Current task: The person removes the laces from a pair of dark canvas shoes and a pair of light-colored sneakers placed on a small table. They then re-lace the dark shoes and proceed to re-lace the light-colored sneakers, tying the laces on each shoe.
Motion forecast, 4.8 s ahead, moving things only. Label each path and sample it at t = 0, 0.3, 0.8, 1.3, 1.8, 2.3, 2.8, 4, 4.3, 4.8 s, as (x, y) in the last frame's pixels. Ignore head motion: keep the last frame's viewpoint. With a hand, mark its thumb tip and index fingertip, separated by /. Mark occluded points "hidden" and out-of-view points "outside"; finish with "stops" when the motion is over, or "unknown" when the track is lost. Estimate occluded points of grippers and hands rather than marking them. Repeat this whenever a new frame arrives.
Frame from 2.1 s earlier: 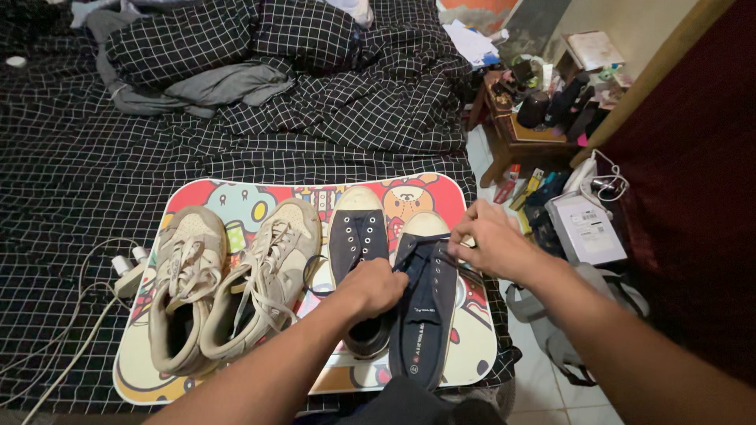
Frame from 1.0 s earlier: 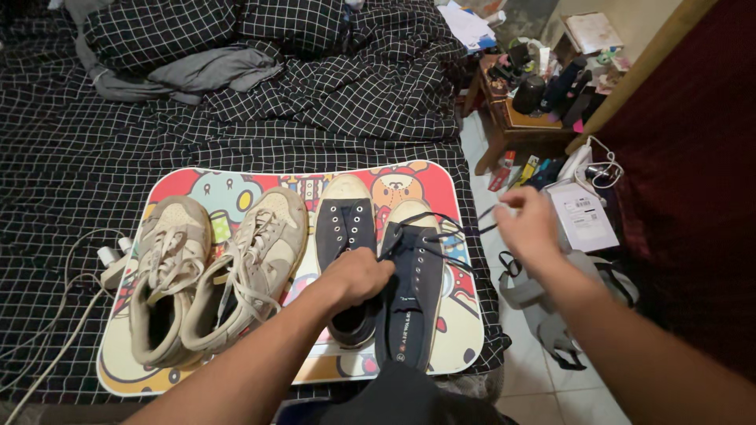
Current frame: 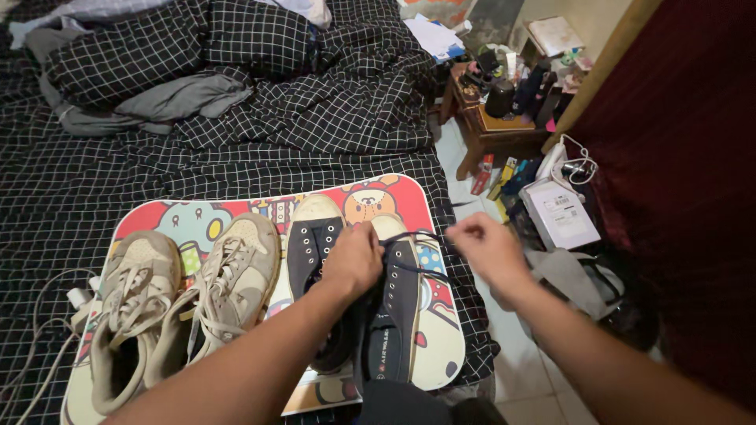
navy canvas shoe with white toe cap: (393, 301) (384, 297) (373, 309) (367, 312) (362, 313) (347, 323) (366, 315) (340, 322) stops
navy shoelace: (416, 248) (386, 230) (359, 229) (313, 230) (323, 222) (311, 232) (290, 208) (277, 189) (335, 218) (282, 177)
left hand: (381, 246)/(371, 242) (359, 216)/(351, 218) (344, 260)/(355, 238) (227, 183)/(227, 181) (305, 208)/(304, 198) (333, 247)/(338, 253) (306, 128)/(327, 142) (271, 122)/(297, 128) (319, 186)/(337, 207) (282, 139)/(307, 141)
right hand: (450, 228)/(464, 223) (377, 317)/(412, 314) (379, 313)/(404, 319) (372, 309)/(395, 322) (335, 263)/(346, 260) (334, 257)/(343, 234) (362, 290)/(383, 255) (298, 259)/(302, 264) (349, 170)/(345, 178) (291, 222)/(281, 224)

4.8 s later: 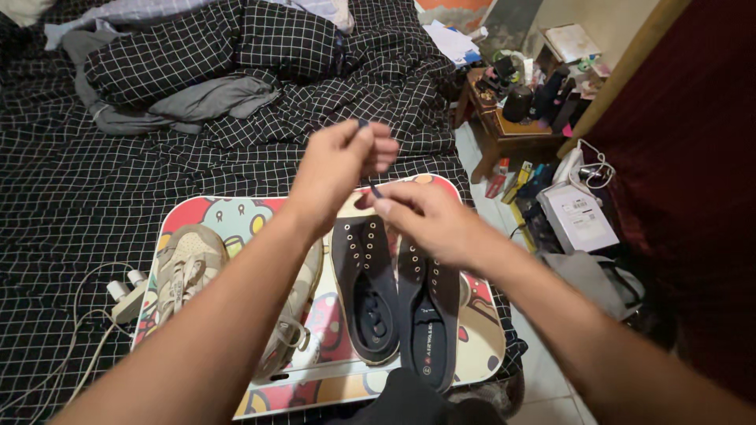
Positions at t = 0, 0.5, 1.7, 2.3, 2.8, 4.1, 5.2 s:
navy shoelace: (367, 165) (369, 118) (403, 194) (405, 214) (372, 187) (400, 252) (429, 339)
left hand: (367, 130)/(385, 132) (349, 80)/(383, 76) (390, 151)/(426, 168) (394, 170)/(431, 213) (360, 140)/(398, 172) (394, 230)/(405, 265) (414, 320)/(405, 313)
right hand: (381, 207)/(365, 210) (406, 169)/(413, 184) (424, 169)/(423, 189) (408, 169)/(417, 174) (381, 207)/(382, 212) (403, 261)/(400, 283) (439, 329)/(440, 329)

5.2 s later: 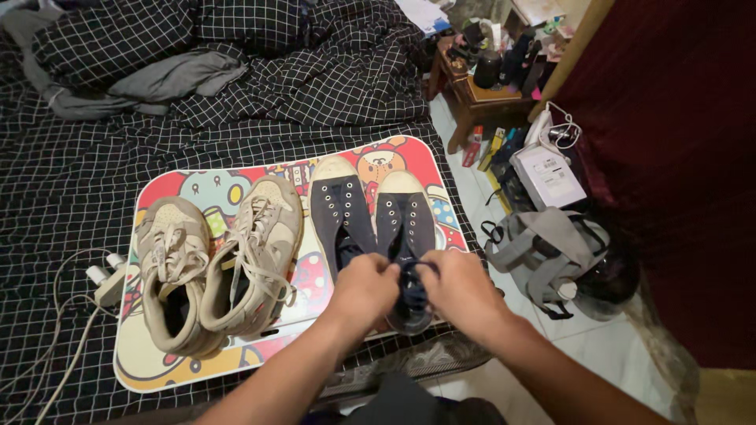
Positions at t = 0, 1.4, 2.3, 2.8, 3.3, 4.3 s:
navy canvas shoe with white toe cap: (404, 246) (425, 243) (240, 220) stops
navy canvas shoe with white toe cap: (344, 233) (371, 274) (196, 252) stops
beige and white sneaker: (254, 256) (254, 256) (258, 267) (234, 270) (223, 264) (206, 272)
off-white shoelace: (255, 242) (255, 242) (242, 254) (242, 256) (211, 245) (231, 221)
left hand: (397, 264)/(388, 261) (389, 318)/(384, 300) (195, 296)/(178, 285) (149, 284)/(150, 274) (146, 280)/(139, 266) (145, 284)/(161, 260)
right hand: (420, 270)/(421, 272) (420, 297)/(437, 281) (218, 283)/(229, 263) (234, 272)/(230, 253) (162, 268)/(163, 259) (155, 193)/(159, 208)

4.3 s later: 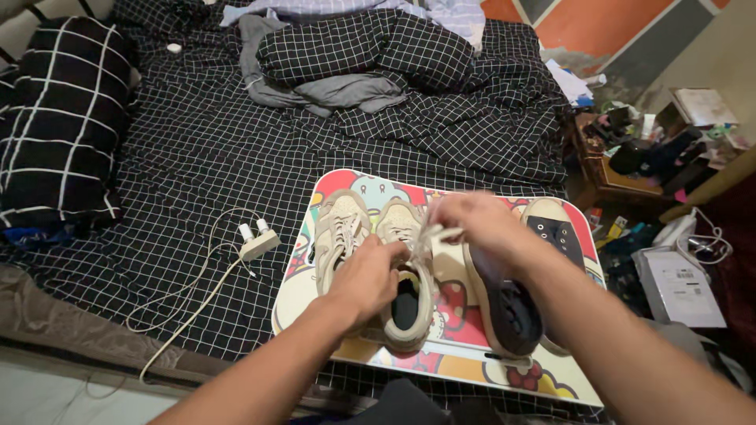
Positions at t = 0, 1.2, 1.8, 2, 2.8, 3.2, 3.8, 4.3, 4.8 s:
off-white shoelace: (423, 236) (397, 247) (406, 249) (406, 244) (421, 249) (429, 250) (412, 249) (417, 253) (403, 244)
left hand: (393, 274)/(405, 258) (367, 183)/(362, 182) (394, 275)/(379, 257) (389, 269)/(381, 256) (383, 269)/(378, 258) (381, 265)/(376, 255) (392, 274)/(377, 252) (393, 274)/(377, 253) (413, 248)/(384, 248)
right hand: (434, 205)/(428, 217) (422, 236)/(430, 247) (421, 244)/(418, 256) (421, 244)/(417, 232) (443, 247)/(442, 235) (463, 235)/(468, 231) (424, 265)/(434, 271) (461, 271)/(469, 278) (411, 270)/(415, 254)

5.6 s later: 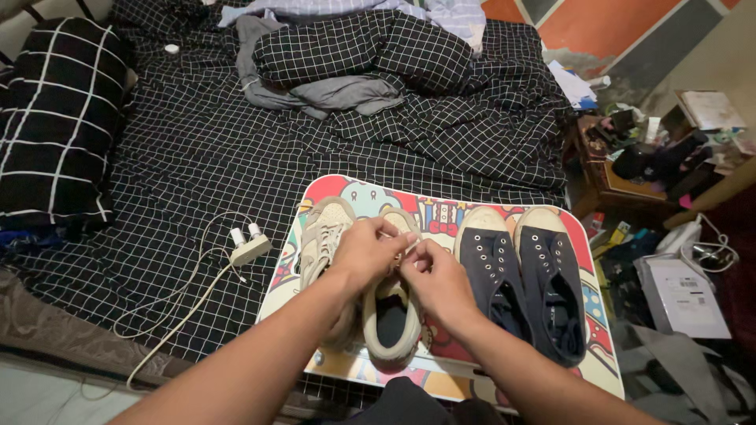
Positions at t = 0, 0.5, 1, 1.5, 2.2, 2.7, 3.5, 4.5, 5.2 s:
beige and white sneaker: (392, 289) (392, 289) (409, 289) (408, 291) (410, 289) (409, 288) (403, 290) (411, 298) (406, 300)
off-white shoelace: (402, 248) (400, 262) (415, 263) (414, 261) (410, 260) (407, 257) (402, 261) (402, 261) (381, 271)
left hand: (405, 235)/(395, 243) (385, 240)/(379, 249) (398, 287)/(379, 250) (396, 292)/(376, 246) (395, 269)/(387, 269) (394, 264)/(389, 268) (396, 253)/(385, 269) (363, 241)/(354, 219) (318, 232)/(311, 219)
right hand: (407, 267)/(413, 264) (424, 281)/(424, 283) (453, 262)/(459, 269) (434, 267)/(438, 263) (464, 234)/(477, 220) (420, 280)/(437, 277) (422, 284)/(439, 283) (425, 289)/(444, 283) (418, 292)/(439, 291)

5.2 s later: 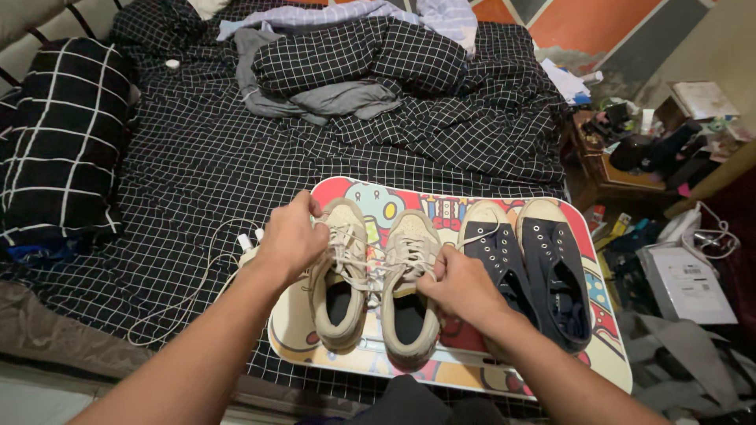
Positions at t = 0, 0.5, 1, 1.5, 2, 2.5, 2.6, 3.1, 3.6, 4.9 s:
beige and white sneaker: (410, 288) (409, 280) (407, 281) (396, 275) (396, 275) (386, 273) (381, 276) (376, 281) (388, 273) (392, 267)
off-white shoelace: (384, 262) (393, 257) (396, 257) (384, 246) (386, 246) (402, 254) (392, 260) (389, 267) (398, 253) (402, 248)
left hand: (321, 227)/(314, 215) (336, 233)/(332, 203) (381, 263)/(374, 263) (352, 233)/(356, 238) (348, 225)/(348, 207) (389, 280)/(381, 285) (381, 269)/(369, 276) (365, 269)/(357, 257) (374, 268)/(358, 260) (382, 265)/(368, 254)
right hand: (421, 279)/(442, 277) (421, 274)/(423, 258) (417, 258)/(432, 262) (401, 274)/(410, 259) (408, 262)/(420, 267) (403, 259)/(409, 258) (402, 276)/(405, 280) (390, 255)/(394, 270) (426, 238)/(424, 250) (408, 247)/(414, 262)

